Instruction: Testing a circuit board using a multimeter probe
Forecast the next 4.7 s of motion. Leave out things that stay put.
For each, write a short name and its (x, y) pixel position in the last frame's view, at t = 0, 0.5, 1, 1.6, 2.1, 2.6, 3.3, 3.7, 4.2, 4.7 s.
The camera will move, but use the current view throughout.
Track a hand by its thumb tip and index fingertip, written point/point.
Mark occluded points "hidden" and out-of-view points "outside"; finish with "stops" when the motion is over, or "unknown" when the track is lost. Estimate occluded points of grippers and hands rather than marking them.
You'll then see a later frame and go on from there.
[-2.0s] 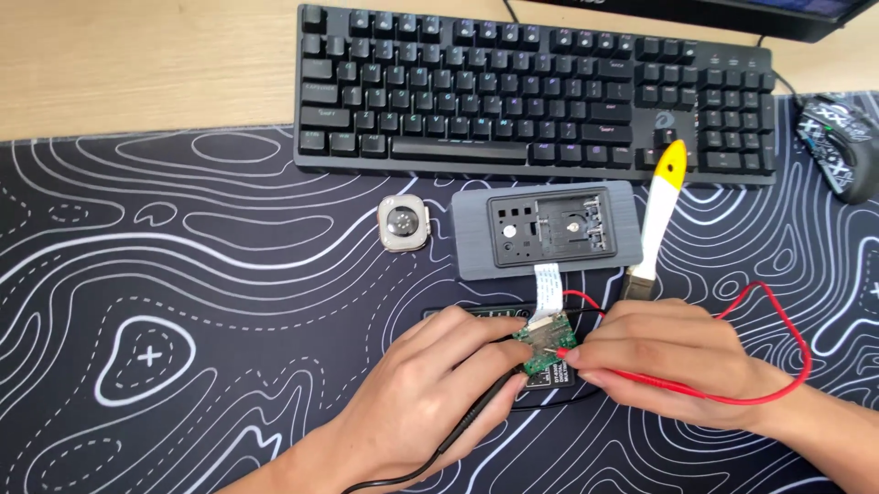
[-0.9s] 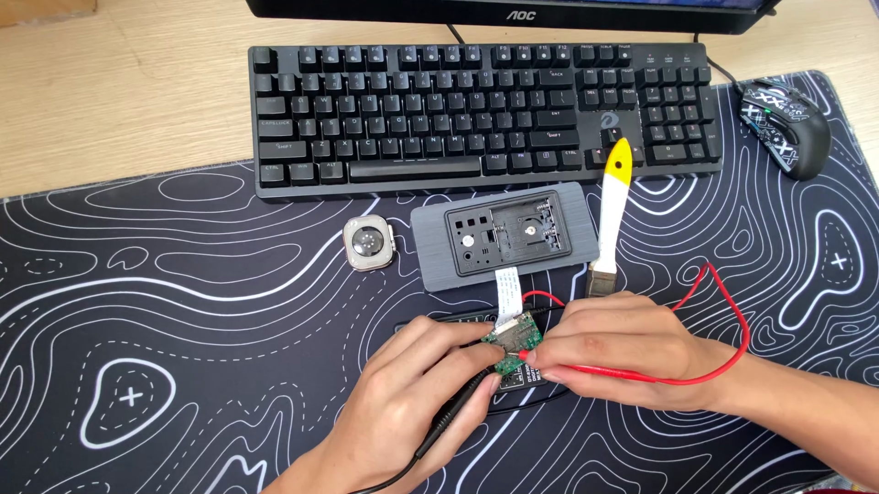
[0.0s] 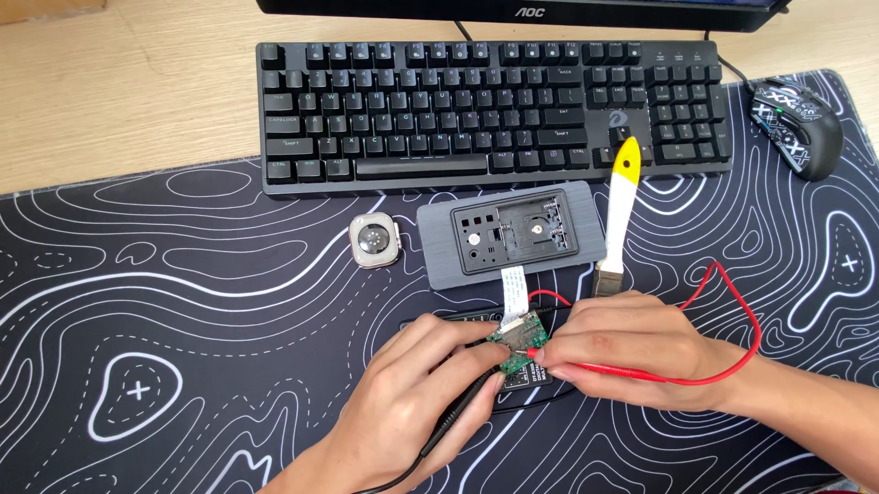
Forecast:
black multimeter probe: (457, 406) (456, 408) (456, 408) (447, 396) (443, 401) (445, 397) (444, 391) (441, 397) (445, 390) (449, 395)

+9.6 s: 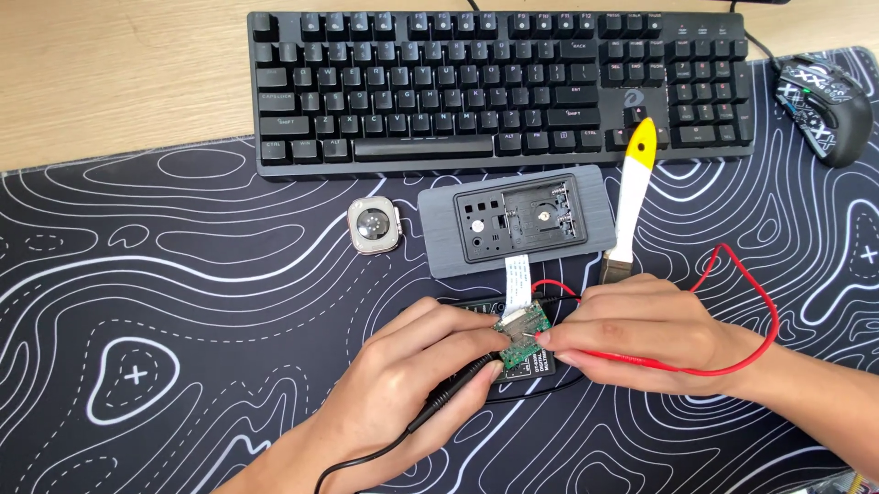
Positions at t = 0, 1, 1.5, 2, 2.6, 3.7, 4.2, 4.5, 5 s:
black multimeter probe: (450, 388) (448, 391) (446, 391) (451, 392) (451, 391) (448, 383) (441, 375) stops

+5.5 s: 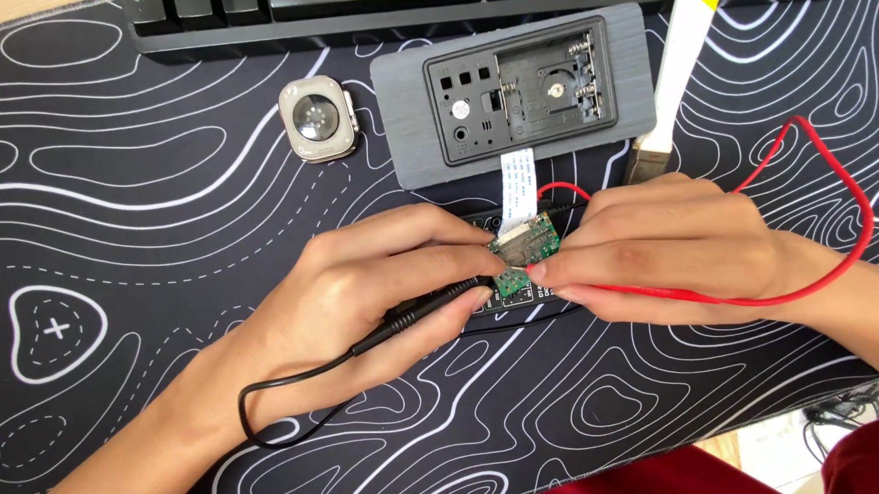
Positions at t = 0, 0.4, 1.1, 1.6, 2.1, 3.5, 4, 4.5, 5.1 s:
right hand: (560, 291)/(538, 276) (571, 290)/(545, 272) stops

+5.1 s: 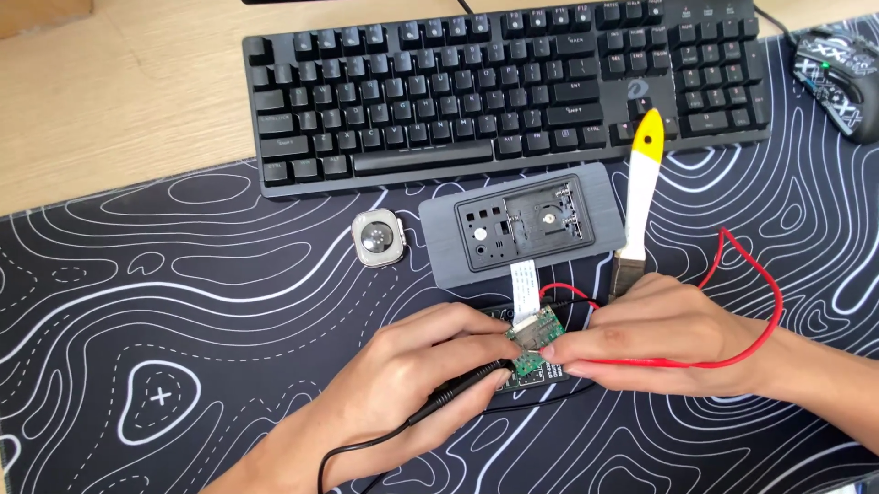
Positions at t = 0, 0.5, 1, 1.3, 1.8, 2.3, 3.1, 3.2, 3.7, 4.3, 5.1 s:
right hand: (573, 372)/(545, 348) (572, 372)/(546, 350) (575, 371)/(549, 350) (574, 371)/(547, 350) (571, 371)/(547, 351) (574, 371)/(547, 352) (572, 374)/(545, 350) (574, 370)/(547, 348) (581, 367)/(560, 338) (572, 367)/(554, 344) (572, 365)/(551, 345)

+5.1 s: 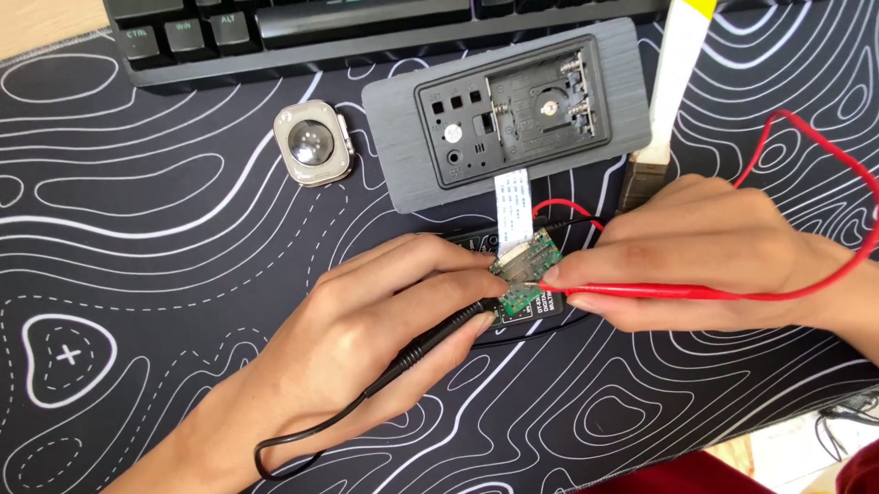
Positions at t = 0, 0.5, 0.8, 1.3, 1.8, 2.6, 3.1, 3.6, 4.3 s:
left hand: (485, 319)/(509, 284) (492, 331)/(512, 293) (488, 324)/(513, 293) (487, 329)/(515, 292) (491, 330)/(517, 289) (486, 326)/(506, 288) (495, 311)/(512, 279) (492, 316)/(512, 284) (491, 338)/(516, 303)

